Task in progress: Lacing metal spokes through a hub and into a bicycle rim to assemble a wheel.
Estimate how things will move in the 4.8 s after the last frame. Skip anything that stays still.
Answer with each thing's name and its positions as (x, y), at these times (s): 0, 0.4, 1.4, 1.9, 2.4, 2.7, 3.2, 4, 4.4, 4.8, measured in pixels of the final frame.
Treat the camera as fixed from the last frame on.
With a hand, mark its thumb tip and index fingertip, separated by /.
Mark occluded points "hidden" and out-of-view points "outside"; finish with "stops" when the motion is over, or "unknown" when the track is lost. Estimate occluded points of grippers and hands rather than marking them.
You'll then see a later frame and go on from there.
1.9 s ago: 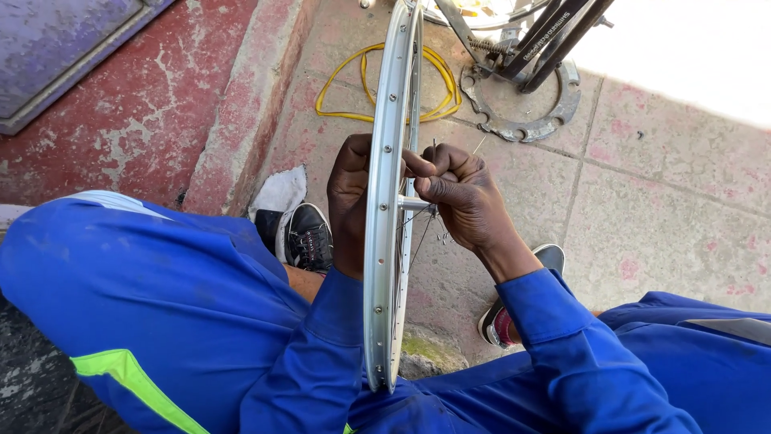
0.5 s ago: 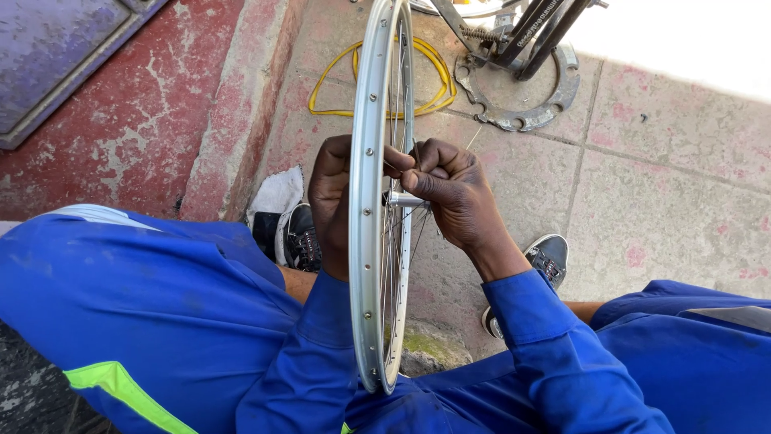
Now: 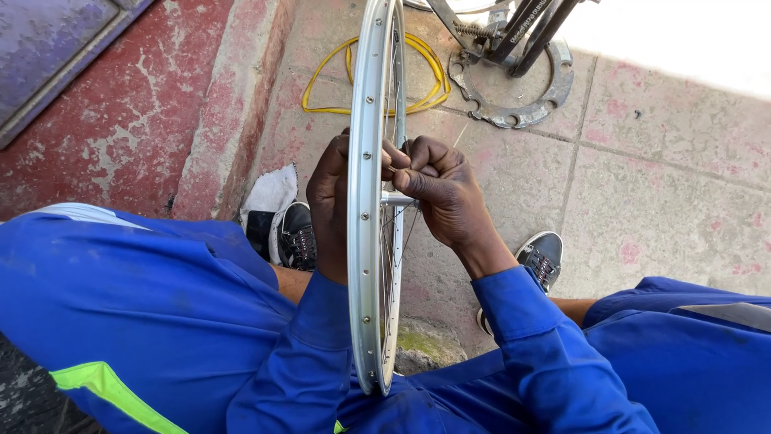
silver spoked bicycle wheel: (381, 198) (378, 196) (380, 200) (391, 200) (400, 186) (405, 189) (394, 192) (380, 194) (367, 195) (367, 195)
left hand: (346, 163)/(380, 162) (358, 168)/(359, 158) (367, 164)/(388, 165) (372, 167)/(389, 159) (376, 167)/(401, 164) (368, 182)/(406, 171) (431, 215)/(419, 199) (398, 232)/(393, 200) (357, 210)/(359, 192) (360, 230)/(371, 194)
right hand: (394, 176)/(413, 177) (389, 171)/(412, 175) (390, 174)/(410, 177) (416, 172)/(418, 172) (423, 144)/(429, 160) (437, 110)/(438, 138) (416, 129)/(427, 170) (405, 134)/(422, 172) (420, 130)/(408, 155) (384, 158)/(381, 169)

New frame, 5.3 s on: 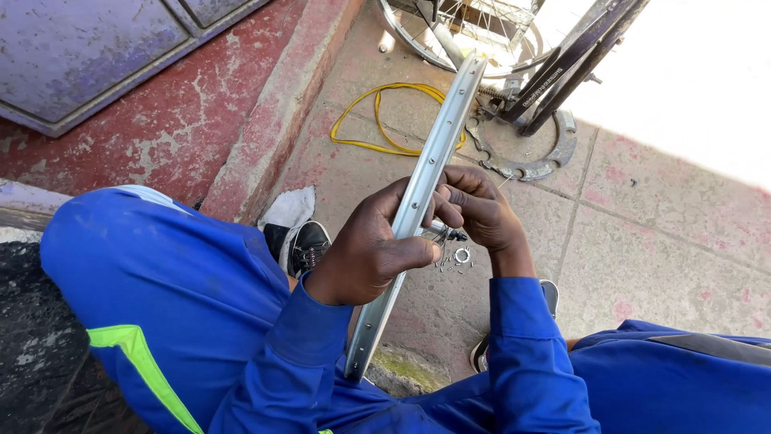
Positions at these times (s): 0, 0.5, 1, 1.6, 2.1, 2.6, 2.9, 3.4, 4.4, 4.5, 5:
silver spoked bicycle wheel: (416, 217) (413, 216) (425, 206) (409, 212) (421, 213) (428, 222) (422, 228) (422, 225) (429, 226) (427, 226) (418, 222)
left hand: (433, 254)/(445, 209) (432, 244)/(444, 212) (453, 218)/(419, 181) (439, 204)/(445, 167) (438, 229)/(450, 173) (451, 254)/(461, 204) (465, 267)/(462, 211) (470, 272)/(465, 217) (501, 281)/(488, 224) (505, 282)/(487, 227) (507, 279)/(485, 222)
right hand: (438, 193)/(442, 207) (440, 176)/(447, 183) (447, 170)/(448, 180) (435, 189)/(439, 194) (484, 189)/(474, 173) (495, 159)/(491, 166) (549, 121)/(534, 90) (496, 191)/(500, 188) (502, 245)/(493, 247) (498, 244)/(493, 244) (499, 221)/(491, 226)

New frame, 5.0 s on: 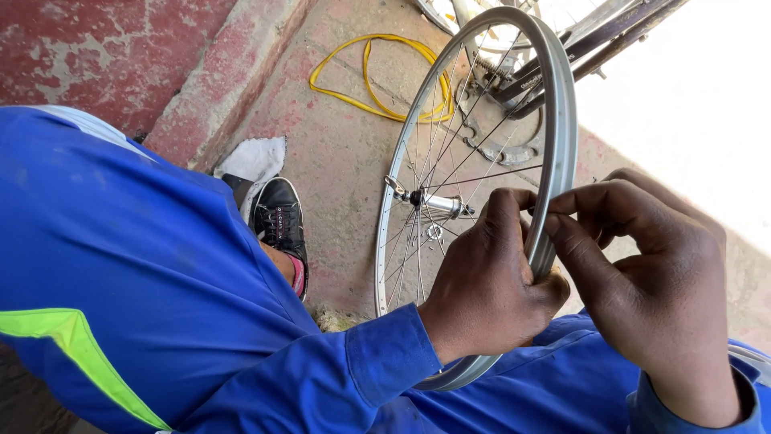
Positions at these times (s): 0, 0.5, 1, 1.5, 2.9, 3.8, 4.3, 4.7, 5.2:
silver spoked bicycle wheel: (458, 204) (451, 196) (458, 175) (450, 175) (451, 177) (452, 174) (480, 190) (489, 196) (485, 196)
left hand: (553, 279)/(532, 213) (559, 270)/(541, 204) (537, 199)/(556, 186) (533, 186)/(538, 189) (528, 184)/(536, 179) (537, 195)/(542, 184) (542, 197)/(555, 202) (548, 207)/(554, 204) (545, 206)/(550, 205)
right hand: (563, 218)/(554, 221) (556, 221)/(564, 215) (589, 208)/(610, 191) (601, 203)/(603, 196) (595, 204)/(608, 194) (571, 203)/(577, 195) (566, 230)/(620, 198) (577, 215)/(577, 217) (563, 225)/(567, 231)

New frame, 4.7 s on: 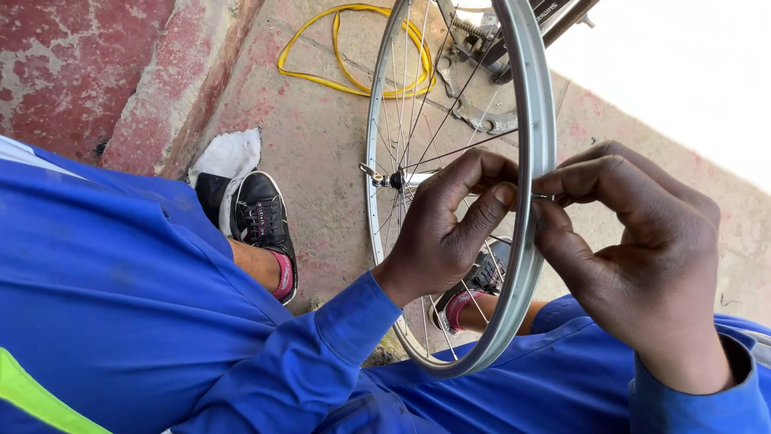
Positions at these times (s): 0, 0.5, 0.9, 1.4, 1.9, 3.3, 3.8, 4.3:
silver spoked bicycle wheel: (446, 182) (441, 183) (442, 185) (436, 198) stops
left hand: (510, 189)/(520, 185) (508, 188)/(517, 185) (506, 189)/(511, 179) (491, 180)/(493, 175) (481, 176)/(485, 156) (482, 182)/(477, 170) (476, 175)/(488, 190) (464, 173)/(471, 167)
right hand: (543, 196)/(542, 198) (528, 209)/(532, 215) (520, 205)/(524, 194) (481, 226)/(475, 236) (463, 207)/(469, 231) (461, 207)/(469, 235) (462, 214)/(470, 237) (468, 198)/(465, 229)

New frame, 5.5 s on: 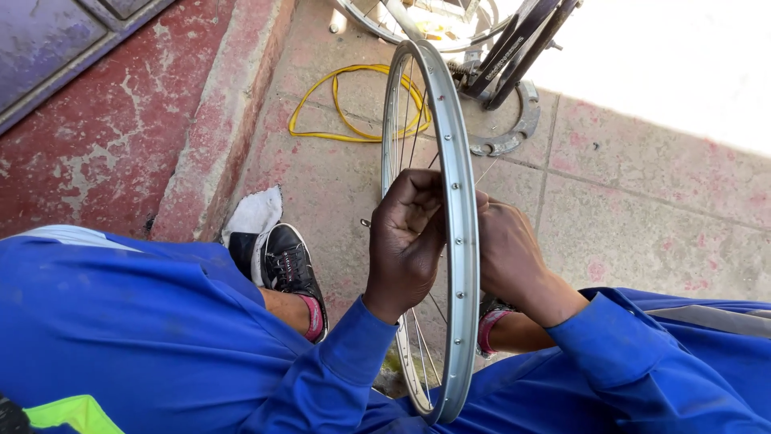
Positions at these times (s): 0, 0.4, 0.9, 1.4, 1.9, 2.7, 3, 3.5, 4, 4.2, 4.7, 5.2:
silver spoked bicycle wheel: (430, 229) (426, 231) (426, 233) (430, 233) (427, 235) (425, 231) (399, 225) stops
left hand: (453, 201)/(455, 189) (444, 197)/(448, 198) (438, 199)/(459, 205) (425, 183)/(442, 185) (439, 186)/(445, 186) (422, 176)/(447, 196) (358, 159)/(401, 150) (428, 205)/(427, 168) (384, 172)/(430, 161) (406, 182)/(414, 169) (396, 180)/(426, 175) (398, 179)/(415, 168)
right hand: (469, 215)/(477, 252) (443, 226)/(467, 254) (436, 227)/(448, 247) (447, 211)/(440, 218) (449, 226)/(447, 237) (446, 226)/(440, 232) (412, 192)/(397, 215) (451, 226)/(437, 233) (440, 210)/(432, 220) (429, 210)/(418, 217) (434, 208)/(421, 216) (433, 203)/(422, 212)

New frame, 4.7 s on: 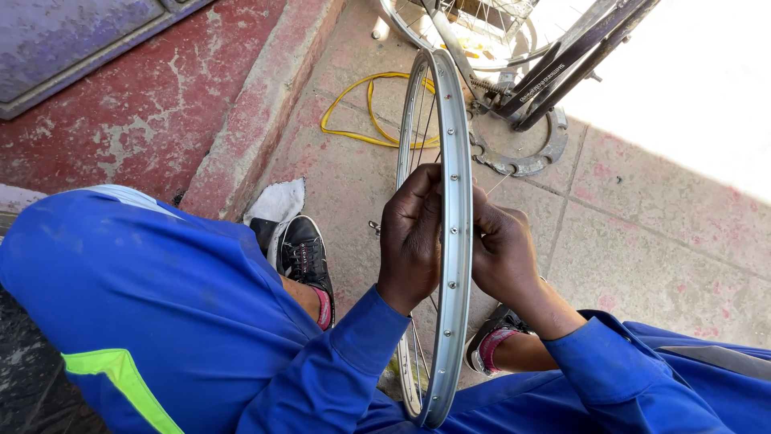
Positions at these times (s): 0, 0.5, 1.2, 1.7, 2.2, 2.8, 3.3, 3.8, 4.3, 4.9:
silver spoked bicycle wheel: (435, 235) (435, 233) (438, 235) (422, 235) (385, 235) (376, 218) (419, 166) (402, 151) (387, 153) (370, 153)
left hand: (439, 184)/(467, 184) (442, 184)/(457, 176) (445, 184)/(474, 185) (450, 187)/(446, 151) (414, 201)/(400, 151) (381, 135)/(378, 129) (428, 113)/(419, 109) (411, 81)/(401, 35) (442, 95)/(459, 38) (429, 71)/(432, 30)
right hand: (466, 217)/(453, 223) (466, 212)/(453, 220) (454, 215)/(455, 235) (442, 214)/(440, 225) (422, 214)/(417, 230) (391, 240)/(401, 204) (436, 186)/(436, 174) (407, 193)/(414, 202) (387, 190)/(380, 185) (383, 175)/(387, 177)

